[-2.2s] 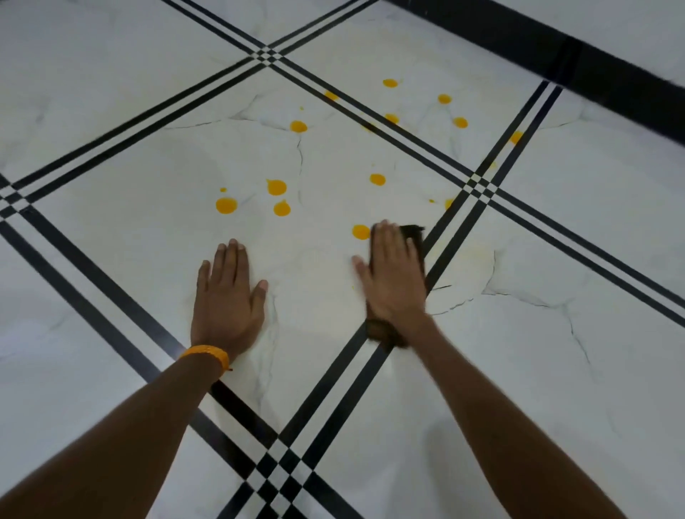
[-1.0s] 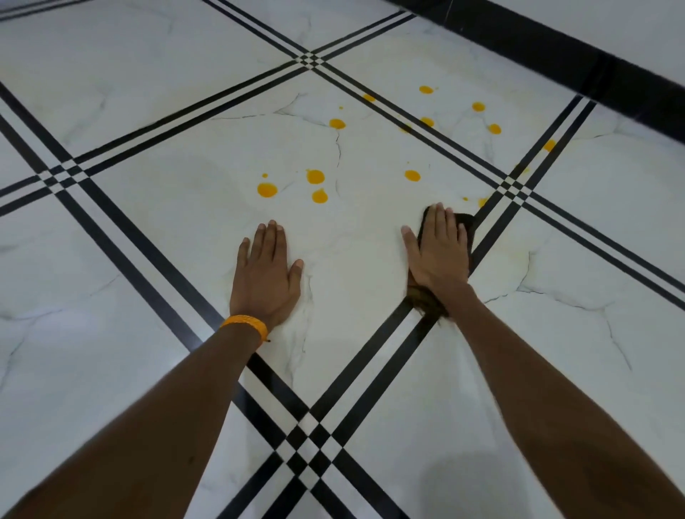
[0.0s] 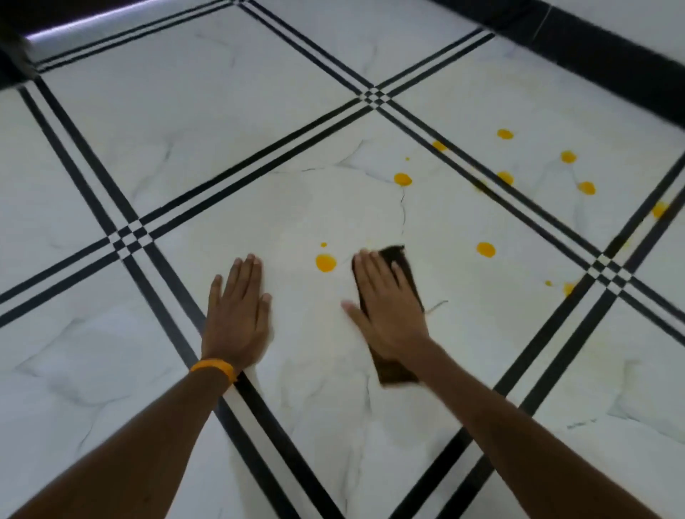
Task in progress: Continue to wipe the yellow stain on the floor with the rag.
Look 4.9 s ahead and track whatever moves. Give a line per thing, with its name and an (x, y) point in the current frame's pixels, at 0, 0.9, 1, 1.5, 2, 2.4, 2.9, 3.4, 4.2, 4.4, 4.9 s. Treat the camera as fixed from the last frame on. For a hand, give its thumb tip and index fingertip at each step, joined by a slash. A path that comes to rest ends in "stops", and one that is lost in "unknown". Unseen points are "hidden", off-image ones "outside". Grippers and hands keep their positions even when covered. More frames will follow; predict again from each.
dark brown plaid rag: (390, 316) (309, 285) (344, 343) (381, 330) (385, 362) (436, 272) (448, 278) (538, 326) (522, 338) (596, 302) (598, 295)
left hand: (264, 294)/(256, 259) (264, 289)/(255, 256) (264, 290)/(255, 257) (265, 291)/(255, 258) (276, 277)/(265, 254) (320, 231)/(312, 203) (319, 232)/(313, 206) (317, 231)/(311, 207) (401, 254)/(376, 222) stops
right hand: (349, 296)/(365, 260) (267, 273)/(281, 237) (296, 334)/(304, 289) (351, 312)/(345, 276) (359, 343)/(350, 301) (411, 252)/(414, 221) (425, 257)/(428, 227) (514, 290)/(524, 259) (485, 310)/(493, 274) (571, 260)/(595, 243) (569, 252)/(599, 240)

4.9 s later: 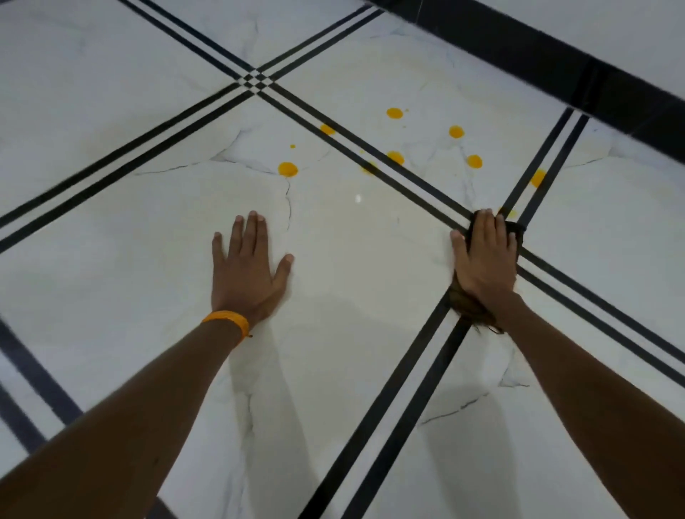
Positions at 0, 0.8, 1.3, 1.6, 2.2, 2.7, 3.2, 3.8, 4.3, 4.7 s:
dark brown plaid rag: (487, 270) (425, 301) (414, 273) (428, 196) (338, 149) (296, 147) (315, 155) (366, 202) (342, 191) (290, 201)
left hand: (286, 256)/(257, 222) (289, 255)/(260, 223) (247, 219)/(229, 190) (236, 198)/(223, 169) stops
right hand: (455, 231)/(485, 215) (383, 274)/(405, 238) (390, 243)/(392, 215) (410, 167)/(426, 155) (296, 119)/(327, 110) (265, 116)/(280, 99) (283, 130)/(292, 108) (332, 181)/(351, 158) (311, 167)/(323, 148) (251, 195)/(252, 170)

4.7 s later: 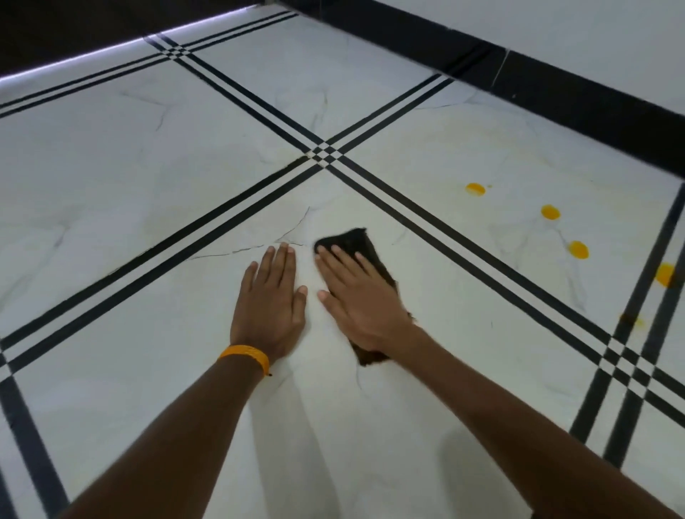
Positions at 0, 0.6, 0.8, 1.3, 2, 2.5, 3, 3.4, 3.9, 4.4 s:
dark brown plaid rag: (362, 296) (491, 304) (485, 304) (640, 366) (659, 293) (616, 269) (584, 266) (570, 231) (559, 225) (523, 188)
left hand: (300, 286)/(288, 250) (300, 286)/(287, 250) (299, 286)/(285, 253) (461, 279)/(428, 242) (464, 277)/(447, 238) (464, 273)/(448, 237) (465, 269)/(443, 234) (463, 268)/(444, 233) (404, 221)/(380, 190) (401, 219)/(379, 187)
right hand: (320, 291)/(320, 257) (465, 280)/(469, 254) (459, 284)/(464, 256) (609, 332)/(611, 298) (630, 255)/(657, 243) (584, 234)/(612, 221) (548, 237)/(570, 217) (540, 199)/(563, 190) (530, 194)/(562, 186) (493, 158)/(521, 155)

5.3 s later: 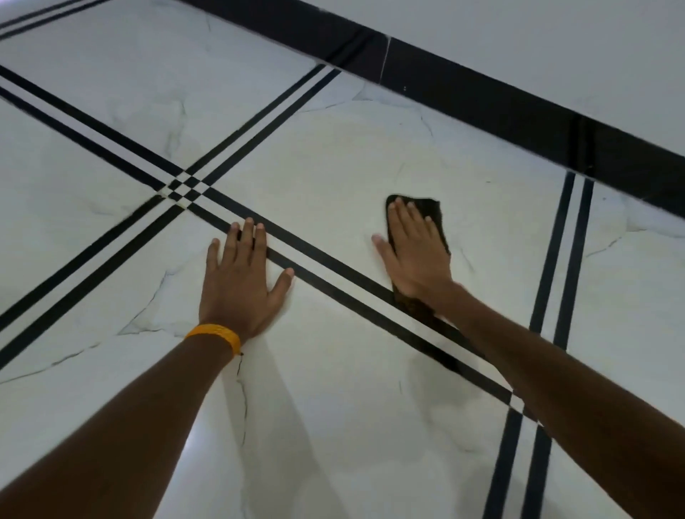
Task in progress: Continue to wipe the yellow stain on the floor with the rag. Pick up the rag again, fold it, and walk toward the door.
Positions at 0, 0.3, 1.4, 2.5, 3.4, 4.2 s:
dark brown plaid rag: (417, 255) (331, 222) (467, 303) (408, 476) outside outside
left hand: (288, 267)/(256, 228) (286, 266)/(255, 228) (285, 264)/(254, 227) (263, 513)/(289, 420) (400, 516)/(387, 473) unknown
right hand: (378, 234)/(397, 204) (290, 220)/(299, 188) (436, 274)/(460, 247) (415, 440)/(418, 426) outside/(430, 503) unknown

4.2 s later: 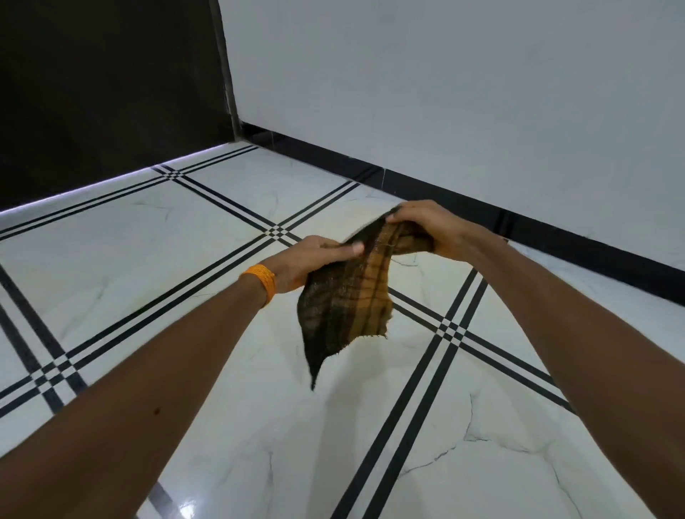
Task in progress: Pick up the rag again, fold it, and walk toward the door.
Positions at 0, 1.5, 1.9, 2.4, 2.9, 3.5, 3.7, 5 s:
dark brown plaid rag: (349, 294) (361, 266) (368, 264) (374, 256) (364, 263) (360, 260) (362, 268) (376, 262)
left hand: (360, 249)/(354, 266) (332, 242)/(335, 235) (329, 239)/(340, 231) (332, 210)/(340, 213) (332, 223)/(352, 228) (350, 240)/(353, 227) (341, 243)/(347, 213) (338, 216)/(345, 225)
right hand: (387, 220)/(383, 226) (384, 240)/(379, 239) (403, 225)/(398, 221) (412, 227)/(408, 218) (413, 260)/(404, 258) (401, 253)/(405, 254) (398, 263)/(403, 245) (411, 238)/(404, 249)

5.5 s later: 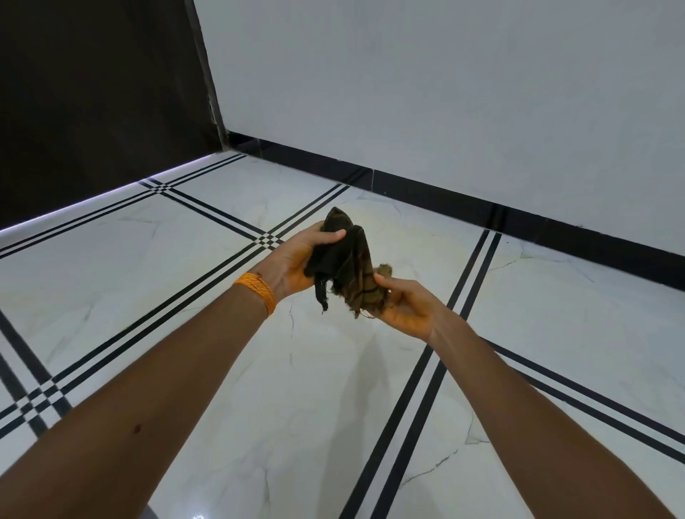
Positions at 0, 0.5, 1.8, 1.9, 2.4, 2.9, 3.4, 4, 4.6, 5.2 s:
dark brown plaid rag: (348, 264) (363, 260) (373, 259) (375, 265) (367, 269) (362, 273) (356, 267) (446, 100) hidden hidden
left hand: (346, 237)/(348, 231) (337, 249)/(339, 234) (314, 252)/(320, 255) (314, 252)/(327, 265) (375, 270)/(375, 266) (368, 254)/(369, 245) (346, 243)/(347, 232) (422, 70)/(423, 44) unknown
right hand: (371, 279)/(359, 275) (386, 258)/(378, 253) (423, 235)/(408, 232) (425, 235)/(406, 238) (372, 236)/(368, 211) (358, 251)/(352, 257) (360, 243)/(357, 245) (450, 78)/(444, 69) unknown

